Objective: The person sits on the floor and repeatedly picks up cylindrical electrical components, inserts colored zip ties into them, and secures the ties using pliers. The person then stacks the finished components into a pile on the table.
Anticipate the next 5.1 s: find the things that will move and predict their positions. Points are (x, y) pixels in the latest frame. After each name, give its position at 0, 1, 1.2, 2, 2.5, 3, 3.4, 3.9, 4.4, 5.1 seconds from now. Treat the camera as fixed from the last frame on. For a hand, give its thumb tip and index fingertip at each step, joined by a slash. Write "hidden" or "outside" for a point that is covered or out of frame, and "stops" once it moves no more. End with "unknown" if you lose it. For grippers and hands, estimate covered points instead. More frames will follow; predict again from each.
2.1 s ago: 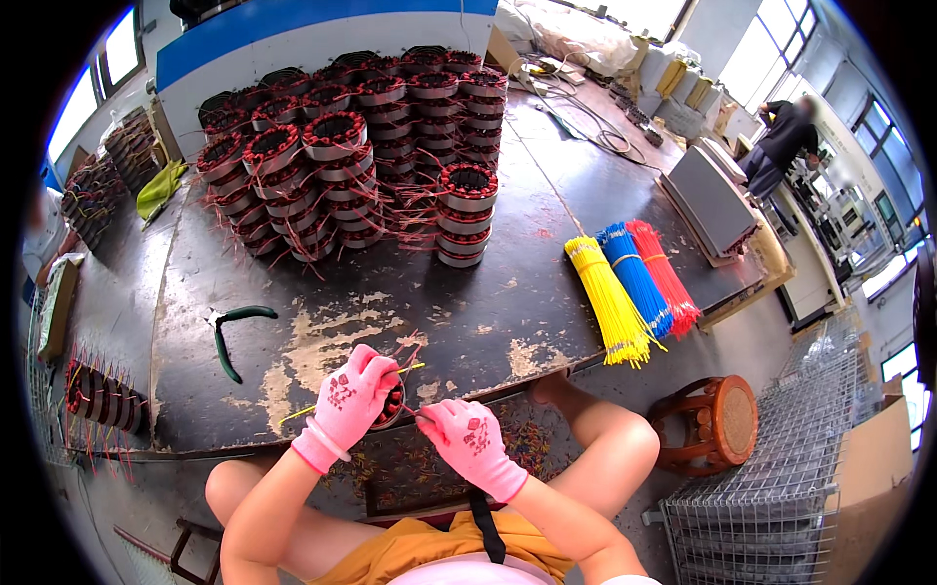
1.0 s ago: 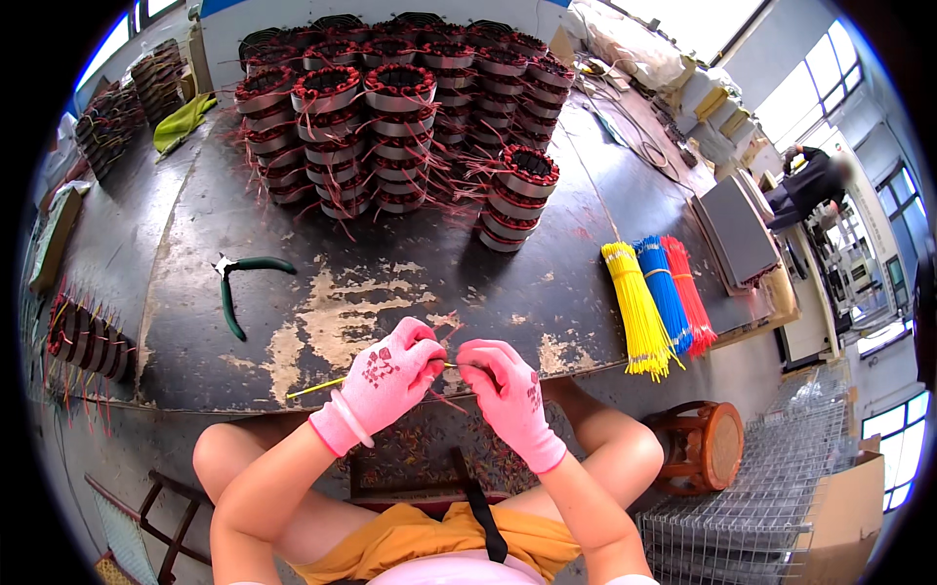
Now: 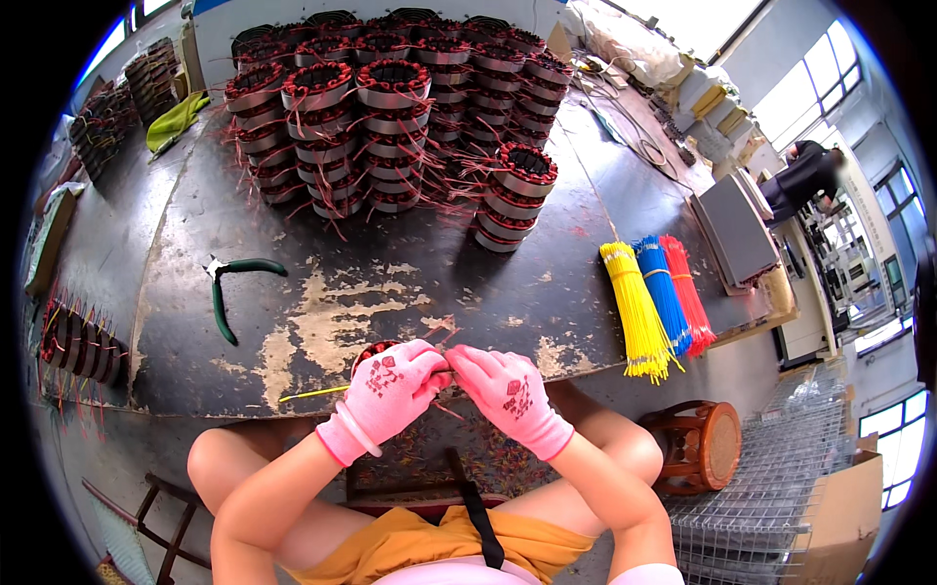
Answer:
round stator with red windings: (370, 357) (370, 357) (370, 357) (370, 357) (370, 357) (370, 357) (370, 357) (370, 357) (370, 357) (410, 368)
left hand: (440, 379)/(438, 371) (441, 383)/(442, 374) (439, 384)/(441, 374) (443, 382)/(442, 372) (443, 382)/(444, 374) (441, 383)/(444, 375) (440, 381)/(442, 374) (441, 384)/(443, 377) (444, 384)/(446, 376) (420, 368)/(419, 343)
right hand: (454, 379)/(454, 355) (463, 371)/(454, 378) (467, 377)/(463, 377) (456, 380)/(459, 364) (459, 385)/(464, 377) (459, 381)/(469, 376) (469, 388)/(475, 369) (481, 380)/(482, 376) (462, 379)/(474, 377) (589, 348)/(587, 345)

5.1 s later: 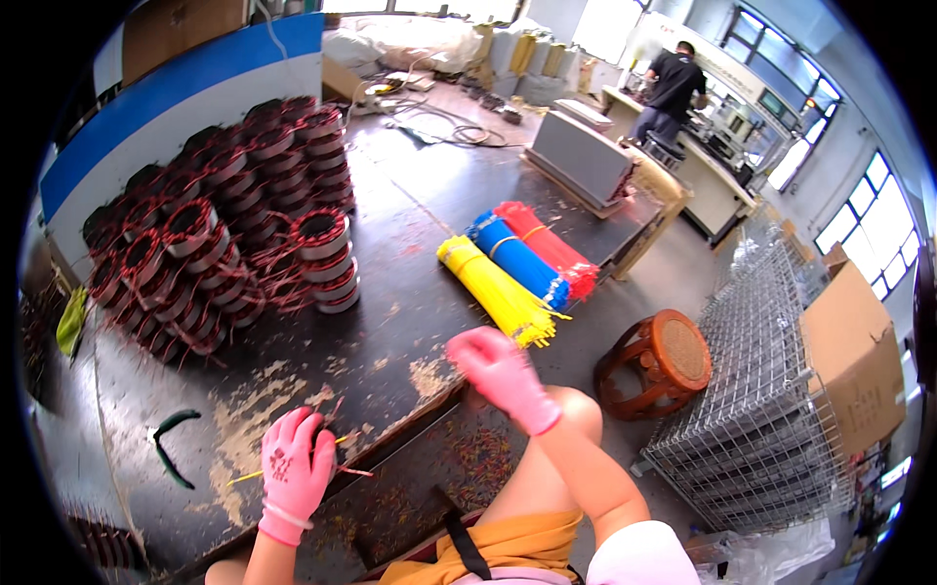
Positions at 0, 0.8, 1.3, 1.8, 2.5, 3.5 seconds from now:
round stator with red windings: (321, 445) (316, 437) (295, 450) stops
blue lead wire: hidden hidden (543, 305) (312, 419) (253, 459) (267, 462)
left hand: (324, 441)/(313, 422) (320, 437)/(311, 416) (318, 437)/(300, 406) (302, 434)/(300, 416) (332, 441)/(325, 429) (346, 438)/(341, 428)
right hand: (457, 351)/(458, 349) (549, 273)/(558, 274) (525, 345)/(526, 344) (332, 421)/(340, 421) (350, 429)/(341, 419) (364, 432)/(343, 407)

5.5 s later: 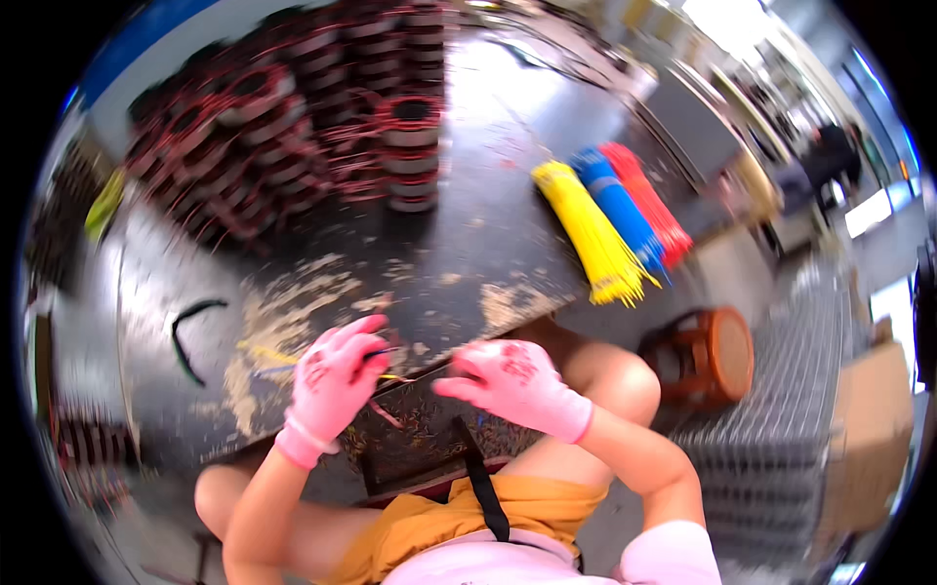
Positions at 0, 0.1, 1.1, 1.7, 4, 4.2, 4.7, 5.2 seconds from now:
round stator with red windings: hidden hidden (352, 358) (354, 359) hidden hidden (324, 346) (324, 346)
blue lead wire: (281, 369) (276, 355) hidden (255, 352) (287, 354) (298, 355) (306, 366) (307, 366)
left hand: (396, 363)/(392, 352) (382, 343)/(379, 331) (358, 346)/(360, 336) (364, 350)/(366, 337) (382, 350)/(379, 343) (387, 352)/(385, 340) (393, 360)/(389, 348) (394, 360)/(390, 346)
right hand: (470, 368)/(472, 368) (435, 369)/(439, 353) unknown

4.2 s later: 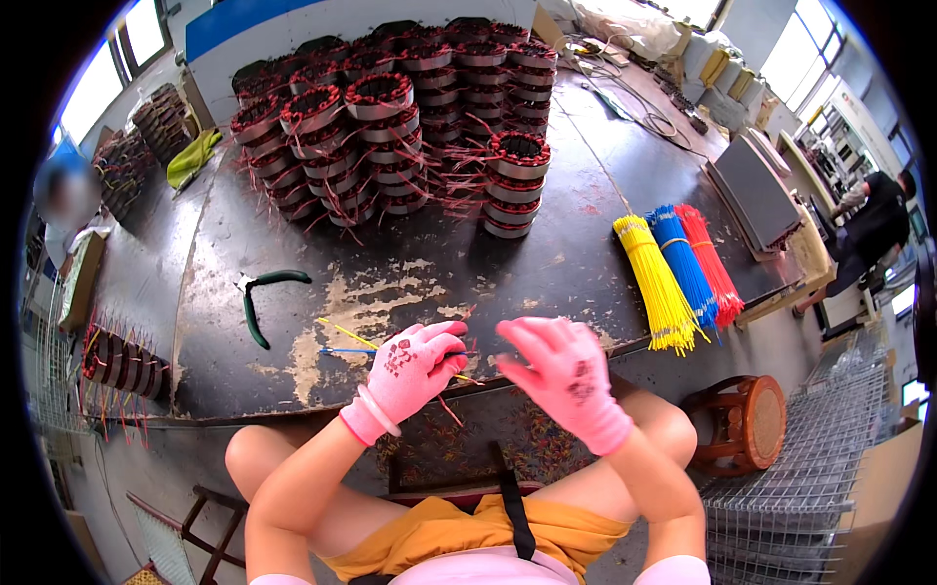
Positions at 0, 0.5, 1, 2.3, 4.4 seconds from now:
left hand: (457, 361)/(457, 349) (461, 369)/(460, 358) (462, 368)/(462, 355) (433, 345)/(443, 320) unknown
right hand: (507, 361)/(507, 323) (476, 377)/(477, 378) (478, 358)/(475, 363) (479, 344)/(492, 348) (738, 290)/(742, 293)

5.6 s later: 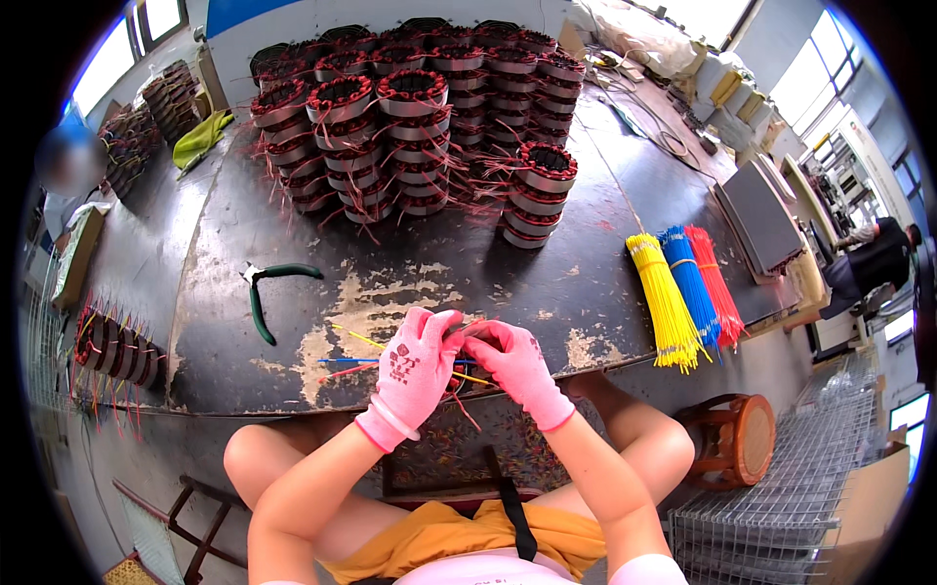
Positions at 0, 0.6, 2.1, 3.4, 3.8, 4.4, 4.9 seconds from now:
left hand: (450, 338)/(455, 321) (460, 368)/(461, 353) (475, 368)/(470, 359) (474, 373)/(474, 362) stops
right hand: (469, 344)/(467, 337) (483, 364)/(479, 350) (494, 367)/(486, 340) (492, 363)/(486, 372) (494, 365)/(495, 371) (502, 368)/(495, 378) (495, 379)/(500, 367)

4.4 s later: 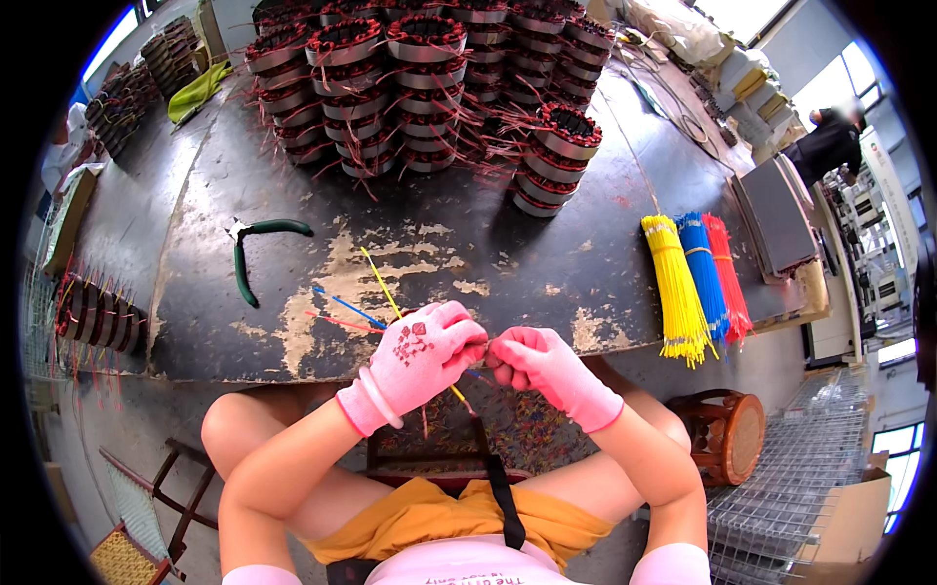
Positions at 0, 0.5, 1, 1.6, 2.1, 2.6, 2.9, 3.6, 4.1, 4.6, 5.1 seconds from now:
green-handled cutting pliers: (246, 237) (246, 237) (246, 237) (246, 237) (246, 237) (252, 240) (258, 232) (501, 333) (482, 330) (503, 329) (479, 327)
round stator with red windings: hidden hidden hidden (432, 353) (432, 353) (417, 337) (408, 327) (389, 304) stops
red lead wire: (366, 328) (362, 329) (360, 327) (451, 340) (470, 331) (449, 319) (434, 310) (395, 285) stops
left hand: (476, 352)/(476, 342) (473, 352)/(473, 341) (473, 351)/(472, 342) (429, 333)/(442, 308) (424, 407)/(452, 315) (452, 353)/(451, 297) (451, 365)/(443, 292) (388, 347)/(402, 258) unknown
right hand: (501, 344)/(493, 354) (492, 356)/(499, 342) (490, 352)/(500, 339) (475, 332)/(485, 337) (482, 314)/(494, 316) (258, 291)/(302, 219) (257, 251)/(297, 236) (509, 349)/(486, 363) (485, 349)/(475, 363) (506, 340)/(484, 361) (484, 339)/(470, 359)

